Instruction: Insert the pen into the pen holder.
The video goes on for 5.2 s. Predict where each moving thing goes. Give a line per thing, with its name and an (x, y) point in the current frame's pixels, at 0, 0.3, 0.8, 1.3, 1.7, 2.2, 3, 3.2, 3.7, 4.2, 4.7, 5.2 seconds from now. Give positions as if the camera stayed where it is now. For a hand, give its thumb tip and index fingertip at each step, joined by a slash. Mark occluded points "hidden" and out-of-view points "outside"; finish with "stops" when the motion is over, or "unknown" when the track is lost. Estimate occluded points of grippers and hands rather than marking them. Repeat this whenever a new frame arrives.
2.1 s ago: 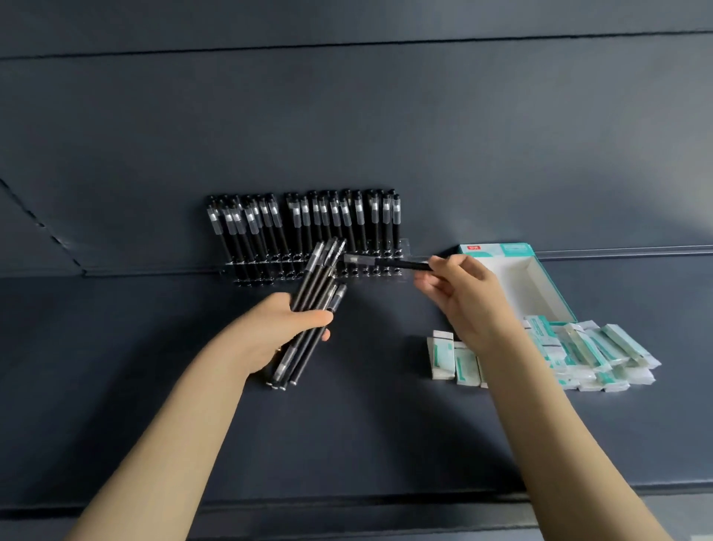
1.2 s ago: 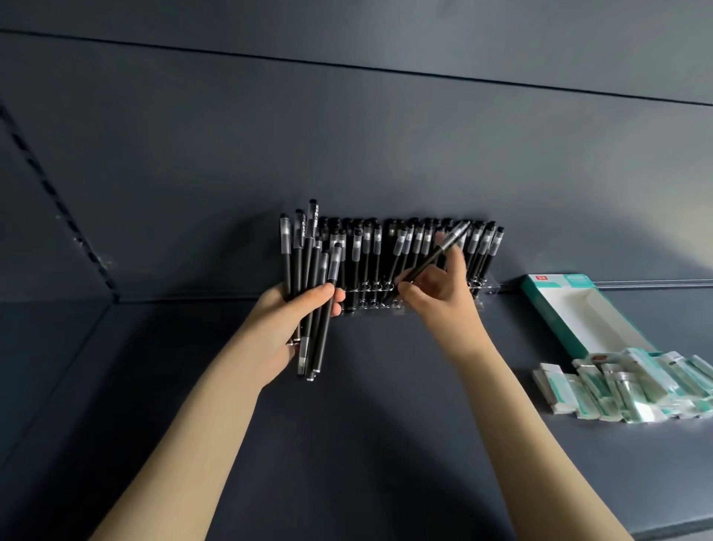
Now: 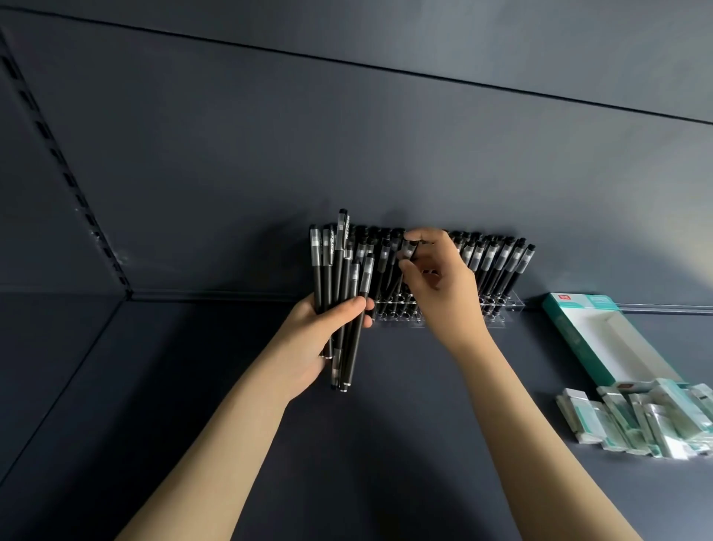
bunch of black pens: (340, 301) (339, 302) (343, 305) (336, 306) (338, 304) (338, 300) (361, 300) (367, 294) (366, 299) (380, 308) (370, 300) (366, 300)
black pen with clear cap: hidden hidden (368, 326) (441, 261) (414, 279) hidden hidden hidden hidden hidden hidden hidden
black pen with clear cap: hidden hidden hidden hidden hidden (366, 314) (462, 263) (452, 270) (428, 281) hidden hidden hidden
black pen with clear cap: hidden hidden hidden hidden hidden hidden hidden hidden hidden (413, 316) (487, 270) (453, 275)
left hand: (362, 300)/(372, 303) (362, 299)/(370, 304) (372, 305)/(377, 299) (363, 306)/(365, 303) (366, 303)/(364, 307) (368, 302)/(368, 298) (382, 300)/(387, 298) (389, 297)/(393, 294) (387, 297)/(388, 290) (410, 308)/(412, 296) (391, 299)/(397, 295) (388, 298)/(394, 300)
right hand: (407, 263)/(406, 239) (406, 263)/(396, 240) (390, 284)/(390, 276) (469, 240)/(480, 222) (432, 251)/(433, 232) (402, 269)/(400, 253) (495, 229)/(512, 235) (474, 232)/(493, 237) (440, 252)/(440, 238) (432, 277)/(432, 274) (517, 255)/(541, 240) (467, 247)/(472, 231)

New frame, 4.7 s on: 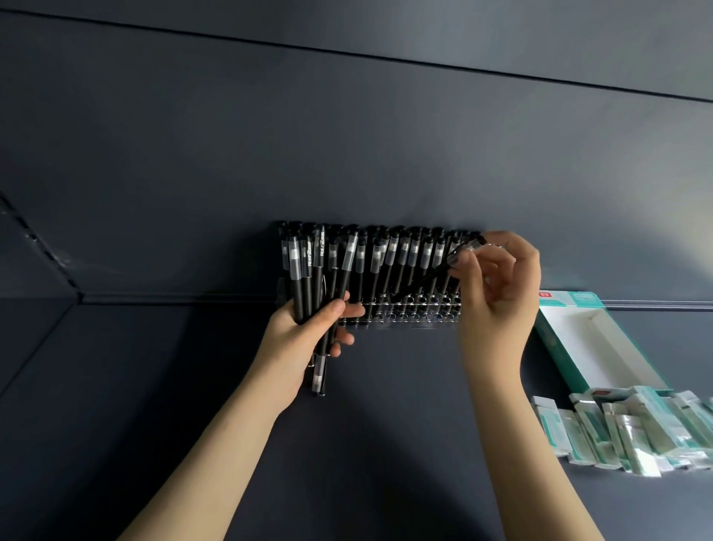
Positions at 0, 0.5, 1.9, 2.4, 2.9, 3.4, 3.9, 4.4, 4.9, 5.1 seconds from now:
bunch of black pens: (317, 303) (312, 304) (318, 309) (300, 307) (287, 305) (302, 312) (308, 318) (324, 326) (329, 323) (329, 321)
black pen with clear cap: (436, 272) (401, 277) hidden hidden hidden hidden hidden hidden hidden hidden
black pen with clear cap: hidden hidden (445, 275) (404, 286) stops
black pen with clear cap: hidden hidden hidden (339, 322) (343, 305) (374, 298) (459, 286) (449, 272) (420, 285) (416, 287)
left hand: (339, 302)/(348, 298) (336, 302)/(343, 304) (345, 306)/(356, 306) (332, 295)/(340, 289) (318, 291)/(324, 285) (333, 297)/(339, 292) (339, 305)/(346, 306) (352, 311)/(350, 319) (348, 312)/(358, 310) (350, 308)/(355, 304)
right hand: (469, 255)/(490, 239) (416, 246)/(420, 229) (479, 249)/(496, 243) (415, 262)/(418, 252) (423, 275)/(421, 250) (416, 326)/(413, 323) (498, 273)/(509, 253) (481, 254)/(476, 236) (436, 259)/(429, 226) (430, 259)/(421, 235)

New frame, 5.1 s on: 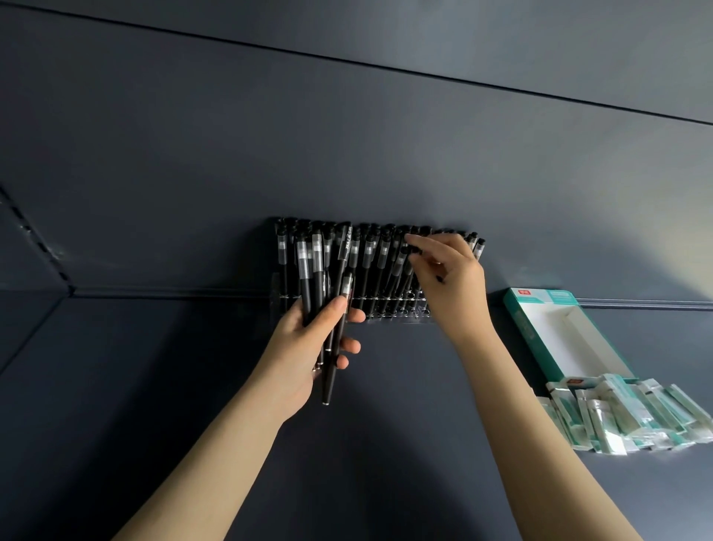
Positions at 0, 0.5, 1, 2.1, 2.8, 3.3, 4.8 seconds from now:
bunch of black pens: (323, 311) (329, 312) (328, 309) (338, 318) (344, 319) (340, 316) (378, 293)
black pen with clear cap: hidden (346, 340) (384, 318) (416, 283) hidden hidden hidden
black pen with clear cap: hidden hidden hidden (370, 305) (392, 308) (463, 266) hidden
left hand: (344, 299)/(348, 296) (357, 307)/(364, 300) (354, 308)/(361, 307) (364, 320)/(364, 324) (376, 321)/(376, 331) (356, 314)/(352, 317) (400, 296)/(403, 296)
right hand: (418, 255)/(410, 232) (385, 291)/(380, 284) (422, 279)/(425, 270) (432, 255)/(426, 244) (422, 273)/(430, 263) (500, 247)/(514, 239) (483, 259)/(498, 249)

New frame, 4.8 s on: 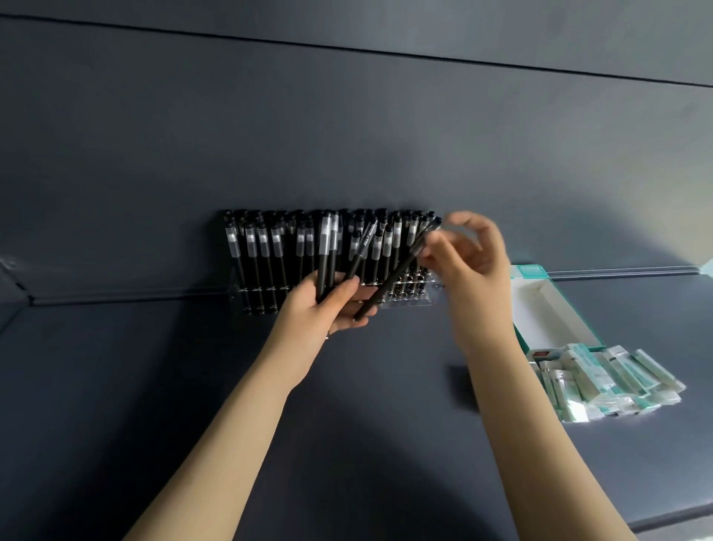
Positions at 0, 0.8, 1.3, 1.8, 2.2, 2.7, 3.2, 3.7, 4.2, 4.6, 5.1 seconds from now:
bunch of black pens: (331, 279) (331, 285) (332, 281) (348, 293) (340, 283) (348, 283) (344, 283) hidden hidden hidden hidden
black pen with clear cap: (354, 268) (352, 272) (355, 273) (384, 284) (453, 252) (425, 254) (410, 262) hidden hidden hidden hidden
black pen with clear cap: hidden hidden hidden hidden hidden (361, 283) (359, 279) (381, 293) (454, 244) (441, 248) (420, 264)
black pen with clear cap: hidden hidden hidden hidden hidden (337, 287) (333, 287) (349, 294) (345, 289) (356, 288) (352, 297)
left hand: (352, 280)/(357, 280) (342, 285)/(357, 277) (344, 286)/(358, 289) (366, 299)/(382, 304) (346, 288)/(356, 298) (351, 292)/(367, 303) (350, 287)/(364, 297) (376, 305)/(376, 314) (347, 288)/(352, 302) (349, 284)/(365, 296) (342, 292)/(367, 290)
right hand: (431, 236)/(444, 224) (422, 234)/(429, 223) (408, 241)/(410, 218) (406, 262)/(414, 243) (485, 239)/(505, 229) (444, 234)/(451, 217) (420, 244)/(417, 222) (393, 265)/(401, 258) (480, 223)/(495, 207) (460, 226)/(465, 208) (433, 243)/(427, 225)

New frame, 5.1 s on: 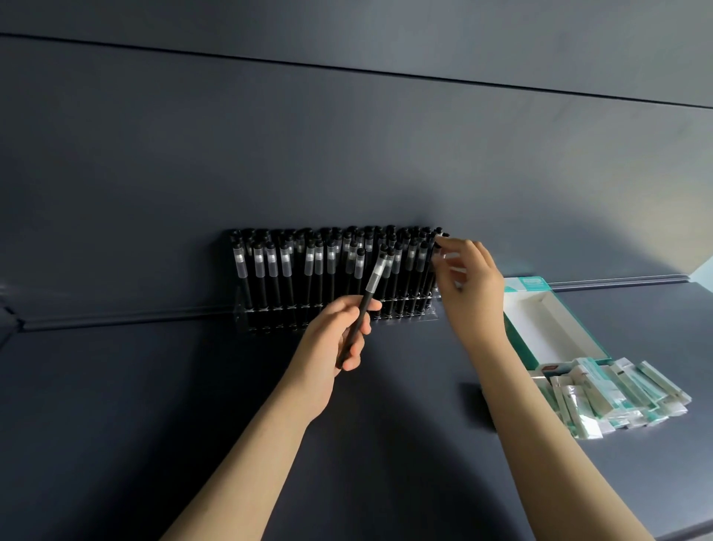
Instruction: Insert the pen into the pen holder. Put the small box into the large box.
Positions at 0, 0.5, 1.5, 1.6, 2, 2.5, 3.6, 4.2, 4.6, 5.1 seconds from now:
black pen with clear cap: (361, 315) (401, 320) (458, 266) (449, 271) (439, 279) (439, 279) (439, 279) (439, 279) hidden hidden
small white and teal box: (502, 403) (502, 403) (502, 403) (502, 403) (502, 403) (502, 403) (526, 394) (602, 328) (535, 294) (489, 300)
small white and teal box: hidden hidden hidden hidden hidden hidden hidden (672, 330) (634, 298) (538, 303)
left hand: (352, 311)/(378, 309) (393, 321)/(415, 319) (392, 289)/(395, 244) (392, 288)/(395, 243) (386, 295)/(399, 245) (511, 416)/(489, 336) (553, 428)/(538, 361) (635, 358)/(622, 294) (559, 311)/(547, 270) (512, 314)/(495, 282)
right hand: (442, 260)/(436, 241) (431, 289)/(430, 289) (480, 249)/(482, 236) (468, 250)/(469, 235) (459, 268)/(463, 235) (543, 402)/(543, 378) (612, 393)/(585, 369) (678, 336)/(653, 300) (632, 310)/(638, 289) (539, 293)/(547, 303)

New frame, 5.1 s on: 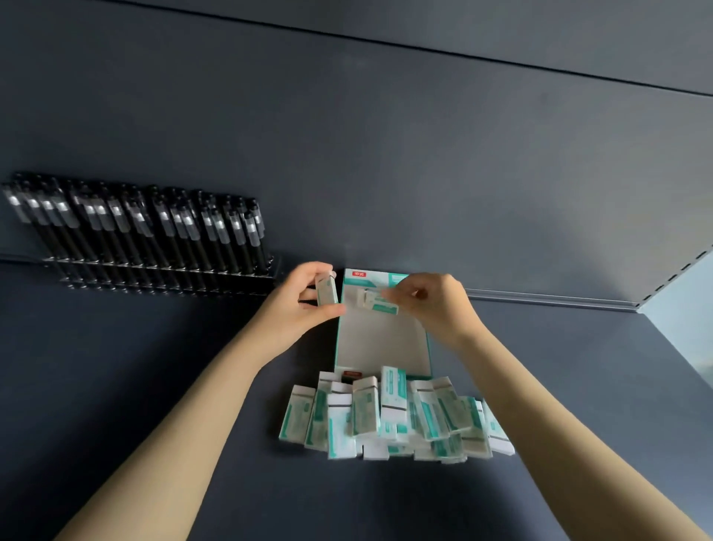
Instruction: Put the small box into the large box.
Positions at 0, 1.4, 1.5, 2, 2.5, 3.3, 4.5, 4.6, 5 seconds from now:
small white and teal box: (326, 290) (333, 299) (333, 286) (380, 295) (413, 306) (402, 305) (397, 305) hidden hidden
small white and teal box: (393, 394) (393, 394) (393, 394) (393, 394) (393, 394) (393, 394) (404, 318) (396, 307) (373, 316)
left hand: (342, 309)/(334, 271) (348, 321)/(344, 280) (348, 310)/(342, 265) (388, 329)/(372, 276) (354, 314)/(353, 275) (355, 317)/(352, 273) (353, 330)/(347, 275) (352, 344)/(347, 277) (344, 361)/(348, 280)
right hand: (385, 291)/(397, 303) (373, 303)/(365, 290) (377, 299)/(373, 283) (386, 298)/(380, 287) (420, 300)/(414, 297) (413, 304)/(411, 305) (415, 313)/(412, 299) (410, 307)/(407, 293) (385, 326)/(379, 307)

